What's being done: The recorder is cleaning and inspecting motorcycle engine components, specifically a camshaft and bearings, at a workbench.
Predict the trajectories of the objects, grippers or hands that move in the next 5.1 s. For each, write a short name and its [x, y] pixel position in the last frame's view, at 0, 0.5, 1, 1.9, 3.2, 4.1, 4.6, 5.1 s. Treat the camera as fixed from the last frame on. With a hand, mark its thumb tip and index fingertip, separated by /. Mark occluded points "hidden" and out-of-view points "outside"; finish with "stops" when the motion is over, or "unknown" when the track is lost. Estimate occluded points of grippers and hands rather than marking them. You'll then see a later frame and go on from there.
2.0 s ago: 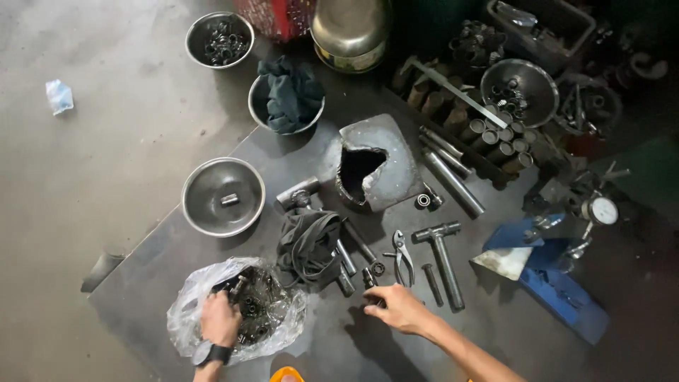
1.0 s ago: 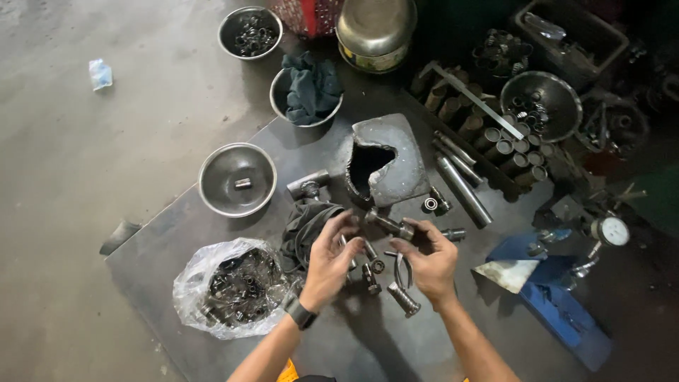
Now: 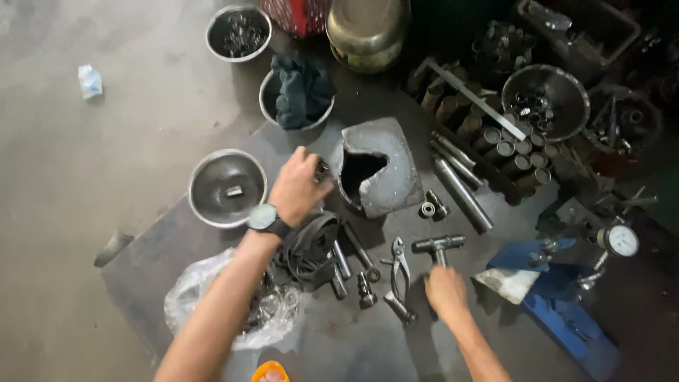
steel hammer: [440, 259] [440, 259] [440, 259] [446, 254] [383, 125] [395, 138] [400, 140] [449, 253]
dark steel punch: hidden [451, 264] [393, 143] [378, 151] [383, 151] [384, 152] [387, 153] [381, 155]
short steel camshaft: [321, 170] [380, 161] [375, 159] [379, 160] [381, 164] [383, 165] [387, 164] hidden
left hand: [330, 185]/[318, 167] [382, 165]/[380, 152] [375, 163]/[376, 147] [377, 160]/[379, 144] [378, 164]/[383, 147] [380, 164]/[387, 145] [382, 167]/[387, 150] [383, 161]/[384, 152]
right hand: [427, 277]/[435, 281] [439, 265]/[444, 264] [395, 141]/[400, 134] [442, 269]/[457, 263] [396, 153]/[397, 126] [393, 154]/[399, 119] [396, 158]/[405, 119] [443, 263]/[452, 240]

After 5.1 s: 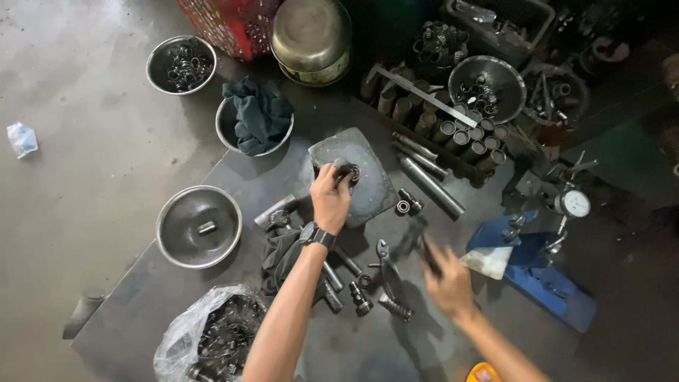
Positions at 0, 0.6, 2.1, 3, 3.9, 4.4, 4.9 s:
steel hammer: [426, 253] [436, 284] stops
dark steel punch: [343, 171] [372, 200] [409, 269] [409, 313] [354, 249] [338, 252] [338, 252]
short steel camshaft: hidden hidden hidden hidden [319, 201] [238, 253] [212, 262]
small ball bearing: [351, 175] [375, 199] [396, 250] stops
dark grey rag: [282, 258] [282, 258] [282, 258] [282, 258] [282, 258] [287, 261] [268, 258]
left hand: [346, 176]/[345, 167] [382, 204]/[389, 194] [374, 257]/[377, 248] [355, 196]/[356, 184] [318, 217]/[319, 193] [235, 278]/[233, 262] [212, 284]/[214, 268]
right hand: [423, 262]/[427, 239] [424, 244]/[414, 234] [424, 269]/[423, 269] [425, 317]/[421, 314] [354, 258]/[364, 252] [302, 298]/[301, 290] [276, 251]/[290, 254]

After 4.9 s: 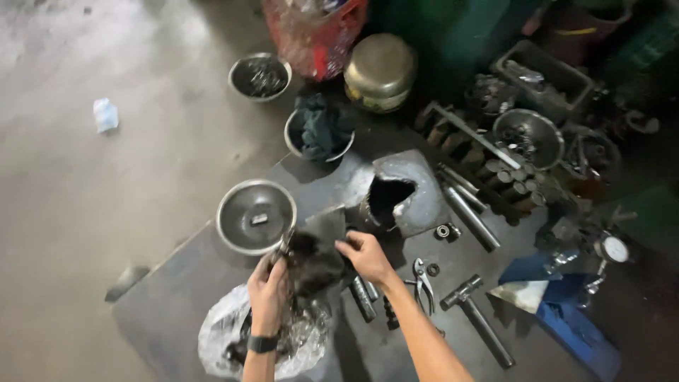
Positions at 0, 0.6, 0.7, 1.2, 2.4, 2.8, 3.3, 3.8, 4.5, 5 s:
short steel camshaft: [283, 244] [307, 249] [319, 260] [313, 262] [308, 257] [273, 256] [405, 219] [451, 251] [431, 253] [440, 259]
dark grey rag: [315, 258] [335, 254] [336, 249] [333, 250] [330, 254] [317, 253] [324, 254] [331, 255] stops
left hand: [282, 263]/[282, 250] [306, 274]/[292, 254] [315, 278]/[310, 257] [322, 268]/[312, 257] [303, 262]/[307, 263] [278, 273]/[272, 268] [395, 237]/[388, 234] [444, 296]/[442, 275] [432, 299]/[430, 284] [345, 312]/[343, 300]
right hand: [338, 245]/[348, 251] [345, 243]/[337, 243] [332, 248]/[326, 253] [333, 245]/[331, 248] [320, 254]/[314, 256] [317, 261]/[331, 260] [400, 247]/[401, 228] [460, 265]/[465, 261] [442, 264]/[446, 250] [417, 316]/[415, 291]

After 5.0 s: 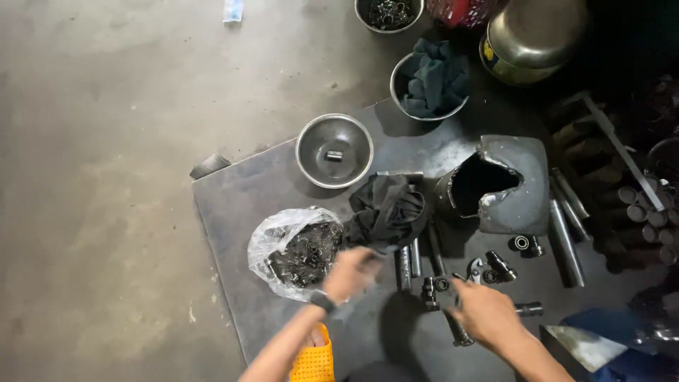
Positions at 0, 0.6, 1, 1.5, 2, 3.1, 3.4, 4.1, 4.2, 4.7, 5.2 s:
short steel camshaft: hidden hidden hidden hidden hidden [289, 232] [374, 222] [485, 259] [478, 253] [443, 180] [490, 183]
clear plastic bag of metal parts: [300, 253] [299, 259] [315, 225] [304, 239] [306, 247] [302, 250] stops
left hand: [377, 268]/[380, 256] [292, 237]/[296, 228] [300, 202]/[308, 197] [307, 208]/[306, 208] [313, 215]/[314, 212] [295, 245]/[288, 227] [378, 243]/[372, 214] [472, 266]/[479, 241] [468, 260]/[471, 237] [445, 190]/[441, 172] [490, 186]/[497, 172]
right hand: [449, 306]/[457, 282] [361, 281]/[359, 270] [363, 282]/[361, 276] [367, 294]/[366, 289] [373, 296]/[374, 291] [390, 287]/[385, 269] [421, 247]/[406, 242] [488, 280]/[495, 249] [480, 270]/[482, 242] [468, 255]/[459, 247] [447, 270]/[441, 264]

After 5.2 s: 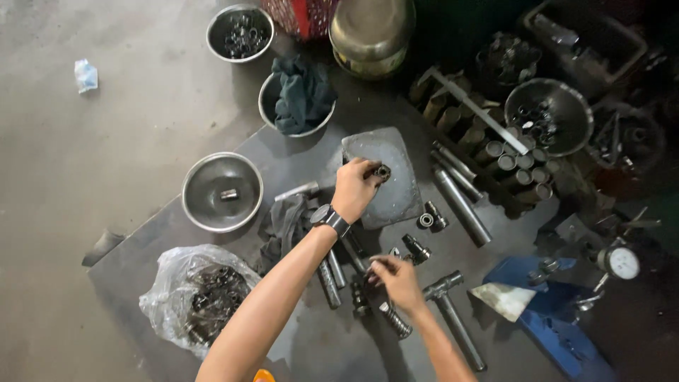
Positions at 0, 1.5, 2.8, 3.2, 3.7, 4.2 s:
steel hammer: [452, 313] [452, 313] [376, 150] [357, 130] [358, 126] [369, 136]
dark steel punch: [358, 255] [385, 143] [375, 160] [373, 156] [376, 157] [380, 155]
right hand: [375, 267]/[369, 263] [388, 147]/[391, 136] [399, 182]/[405, 142] [397, 166]/[403, 141] [396, 165]/[401, 119] [404, 166]/[410, 121]

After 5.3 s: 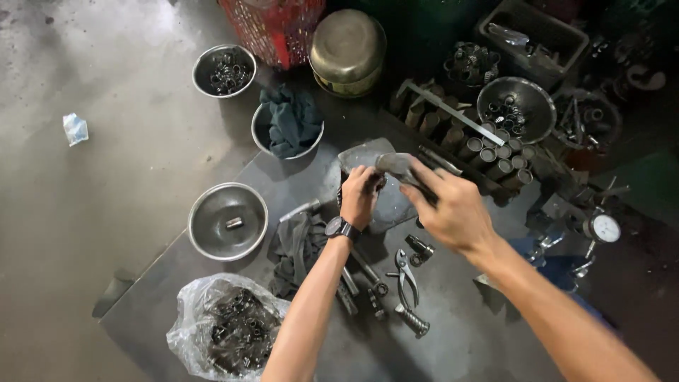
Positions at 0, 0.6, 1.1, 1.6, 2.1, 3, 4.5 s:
steel hammer: [403, 171] [470, 323] stops
dark steel punch: [373, 178] [348, 182] [323, 225] [375, 249] [363, 250] [409, 282] hidden
small ball bearing: hidden [364, 181] [344, 222] [401, 246] [433, 246] hidden [432, 296]
left hand: [375, 183]/[378, 173] [355, 184]/[356, 176] [337, 228]/[336, 220] [385, 257]/[388, 245] [377, 254]/[376, 244] [406, 297]/[398, 288] [370, 209]/[371, 201]
right hand: [407, 189]/[411, 158] [478, 342]/[484, 324] [457, 316]/[458, 305] [393, 264]/[395, 236] [428, 258]/[433, 239] [416, 291]/[408, 283] unknown

